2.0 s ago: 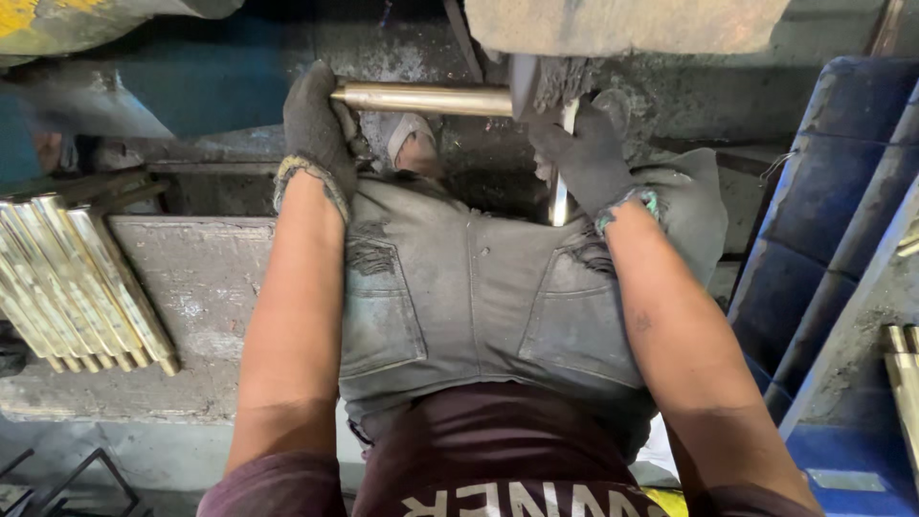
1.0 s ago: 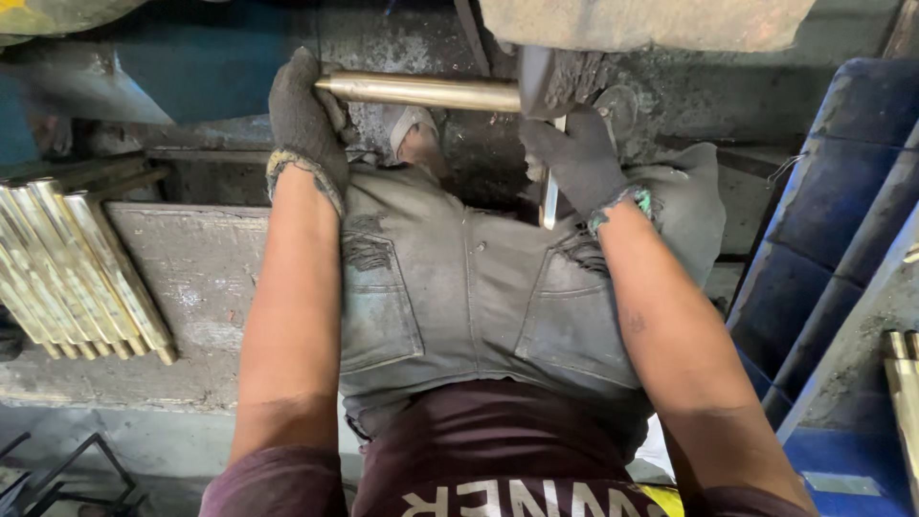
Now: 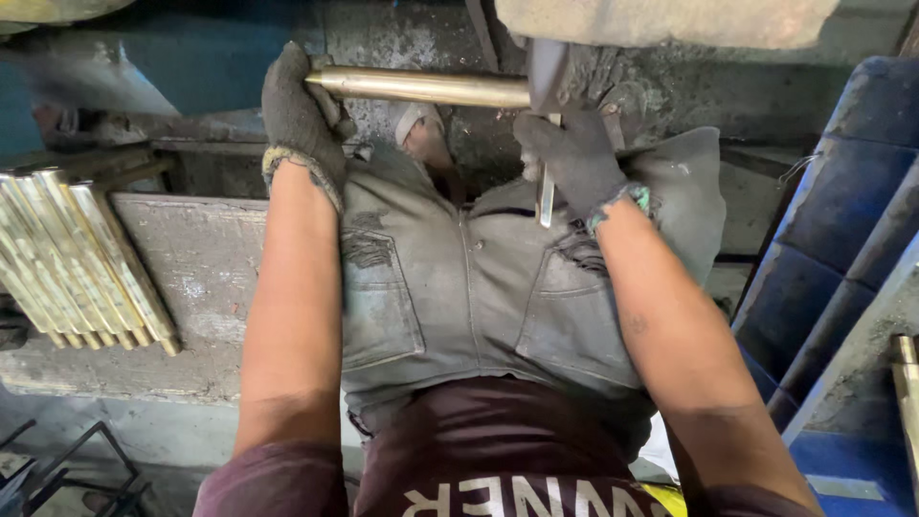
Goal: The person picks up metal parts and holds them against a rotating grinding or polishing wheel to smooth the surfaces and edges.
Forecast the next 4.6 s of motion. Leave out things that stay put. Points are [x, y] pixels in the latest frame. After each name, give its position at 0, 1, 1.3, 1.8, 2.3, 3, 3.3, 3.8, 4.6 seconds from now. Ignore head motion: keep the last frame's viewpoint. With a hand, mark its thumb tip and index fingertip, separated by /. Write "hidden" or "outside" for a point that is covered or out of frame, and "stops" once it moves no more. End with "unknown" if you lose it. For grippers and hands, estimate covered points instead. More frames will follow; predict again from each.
L-shaped brass handle: [431, 88] [430, 96] [434, 90] [427, 81] [444, 101] [426, 147] [442, 138] [477, 125] [466, 144]
left hand: [286, 44]/[316, 59] [255, 53]/[288, 68] [263, 44]/[293, 55] [272, 42]/[289, 56] [250, 63]/[299, 64] [275, 201]/[276, 189] [299, 174]/[300, 168] [356, 143]/[350, 139] [371, 175]/[358, 160]
right hand: [518, 119]/[519, 127] [507, 130]/[515, 143] [505, 136]/[516, 143] [508, 130]/[514, 139] [534, 130]/[552, 94] [497, 126]/[498, 121] [503, 118]/[514, 109] [519, 114]/[524, 117] [502, 124]/[503, 100]

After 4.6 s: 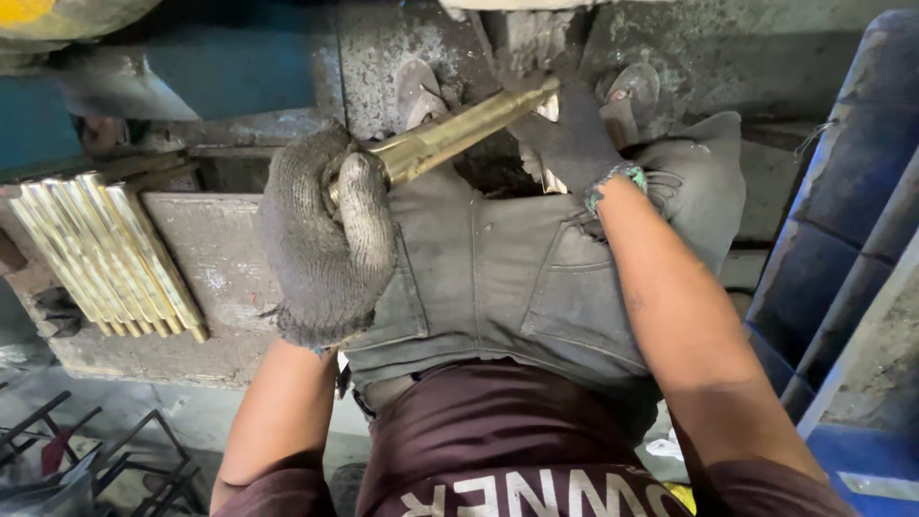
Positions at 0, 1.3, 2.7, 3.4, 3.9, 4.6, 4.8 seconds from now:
L-shaped brass handle: [459, 131] [479, 122] [485, 146] [551, 166] [512, 332] [493, 375] [507, 362]
left hand: [357, 161]/[346, 148] [434, 157]/[411, 120] [462, 218]/[426, 169] [476, 319]/[453, 265] [497, 470]/[459, 457] outside [489, 510]/[482, 513]
right hand: [501, 110]/[502, 86] [523, 102]/[539, 92] [544, 87]/[554, 73] [647, 38]/[666, 40] [519, 80]/[571, 112] [469, 130]/[521, 146] [492, 127]/[544, 130]

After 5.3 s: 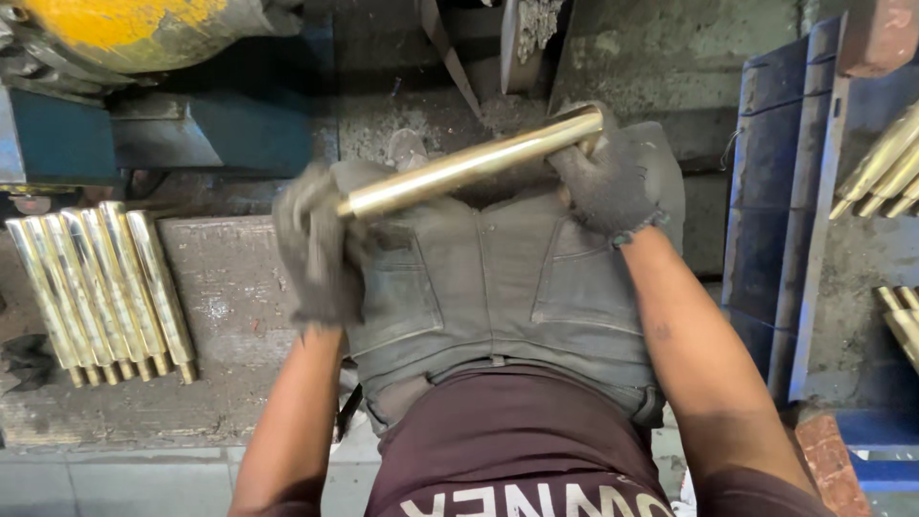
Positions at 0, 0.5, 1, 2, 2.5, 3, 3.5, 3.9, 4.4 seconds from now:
L-shaped brass handle: [477, 162] [450, 113] [444, 109] [497, 216] [435, 263] [448, 261] [453, 267] [446, 266] [441, 263]
left hand: [355, 210]/[345, 182] [320, 96]/[328, 94] [314, 91]/[324, 98] [416, 372]/[434, 339] [471, 458]/[465, 411] [488, 470]/[467, 419] [486, 464]/[465, 422] [482, 451]/[463, 412] [478, 455]/[469, 402]
right hand: [550, 143]/[559, 128] [517, 123]/[518, 112] [523, 120]/[519, 123] [549, 113]/[535, 87] [388, 138]/[380, 118] [390, 135]/[381, 114] [389, 143]/[377, 111] [412, 127]/[382, 98] [417, 131]/[404, 107]

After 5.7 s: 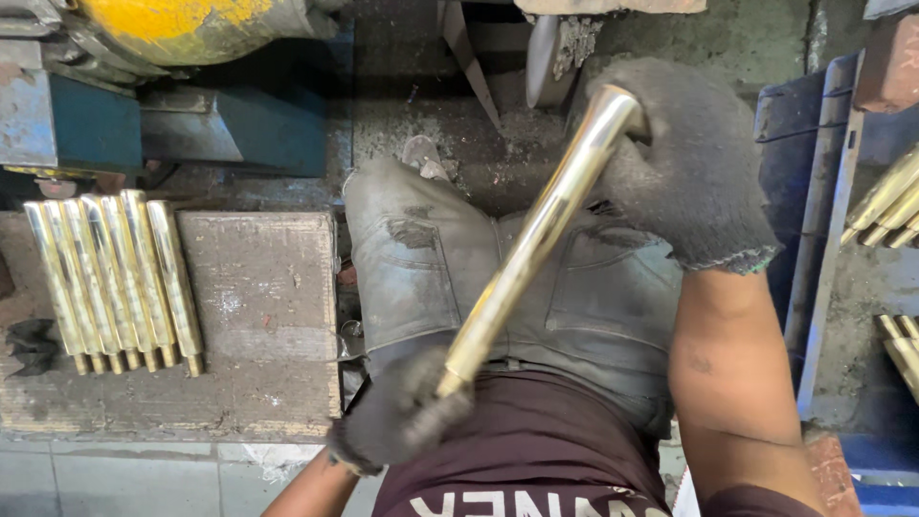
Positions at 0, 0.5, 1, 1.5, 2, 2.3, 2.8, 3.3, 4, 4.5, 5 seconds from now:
L-shaped brass handle: [540, 233] [461, 149] [461, 118] [455, 115] [448, 117] [439, 112] [464, 112] [457, 110] [469, 109] [515, 192] [437, 258]
left hand: [463, 406]/[462, 390] [317, 124]/[331, 115] [345, 84]/[351, 87] [343, 85]/[345, 85] [322, 83]/[336, 81] [322, 79]/[324, 87] [334, 80]/[349, 89] [346, 77]/[352, 87] [356, 73]/[365, 84] [383, 277]/[415, 269] [455, 445]/[464, 410]
right hand: [599, 133]/[592, 101] [529, 176]/[529, 156] [524, 144]/[517, 138] [526, 134]/[519, 139] [508, 146]/[514, 132] [506, 142]/[508, 144] [523, 146]/[531, 132] [526, 134]/[526, 142] [544, 128]/[539, 139] [588, 145]/[583, 107] [431, 142]/[421, 116]

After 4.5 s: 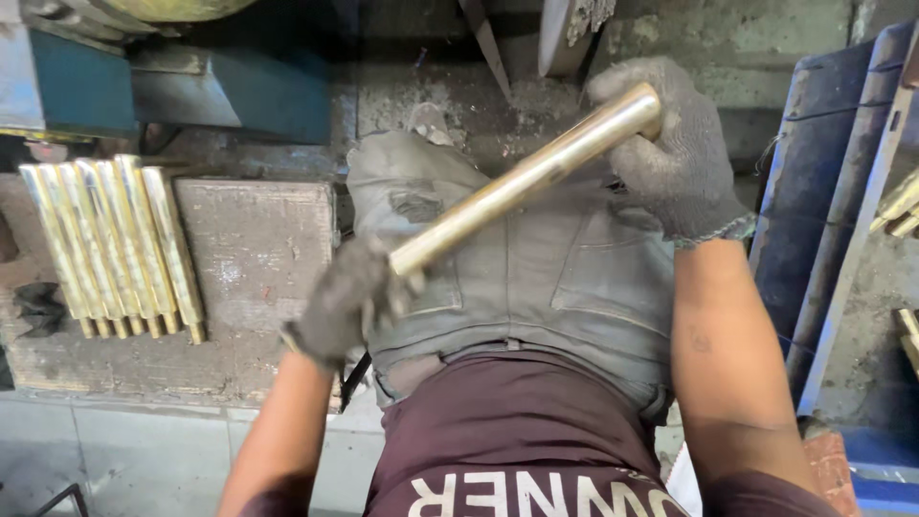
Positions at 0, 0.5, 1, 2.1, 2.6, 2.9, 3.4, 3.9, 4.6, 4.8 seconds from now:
L-shaped brass handle: [524, 175] [435, 243] [427, 263] [439, 195] [553, 260] [553, 279] [533, 306] [510, 317] [578, 286] [576, 292]
left hand: [381, 256]/[416, 249] [445, 430]/[456, 394] [459, 449]/[475, 389] [481, 400]/[466, 346] [426, 192]/[407, 101] [478, 231]/[522, 165] [466, 270]/[502, 211] [414, 296]/[427, 227] [446, 236]/[508, 145] [460, 273]/[528, 181]
right hand: [606, 128]/[605, 85] [432, 119]/[422, 89] [396, 133]/[371, 92] [416, 281]/[416, 219] [569, 353]/[532, 282] [574, 360]/[537, 304] [563, 374]/[545, 333] [579, 400]/[526, 350] [614, 365]/[564, 316] [612, 371]/[567, 319]

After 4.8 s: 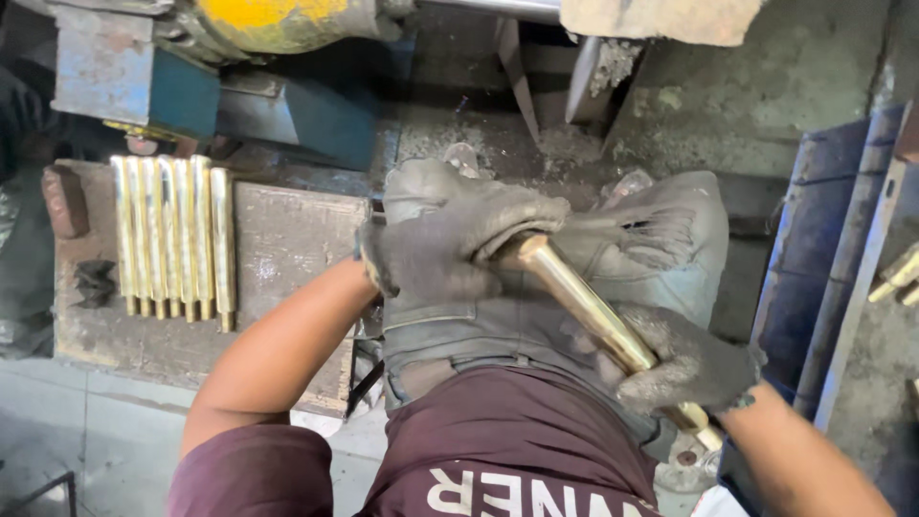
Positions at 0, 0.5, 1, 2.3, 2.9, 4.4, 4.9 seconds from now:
L-shaped brass handle: [596, 316] [573, 259] [584, 140] [582, 143] [598, 126] [652, 153] [654, 148]
reddish-brown polishing compound bar: [909, 134] [909, 134] outside [716, 133] outside [905, 111] [905, 111]
left hand: [488, 287]/[558, 207] [504, 243]/[517, 219] [519, 160]/[507, 140] [543, 157]/[538, 144] [523, 153]/[517, 122] [579, 159]/[585, 149] [573, 150]/[571, 152]
right hand: [627, 397]/[585, 345] [687, 269]/[670, 253] outside [721, 145]/[708, 104] [904, 126]/outside [807, 154]/[771, 158] [782, 143]/[749, 156]

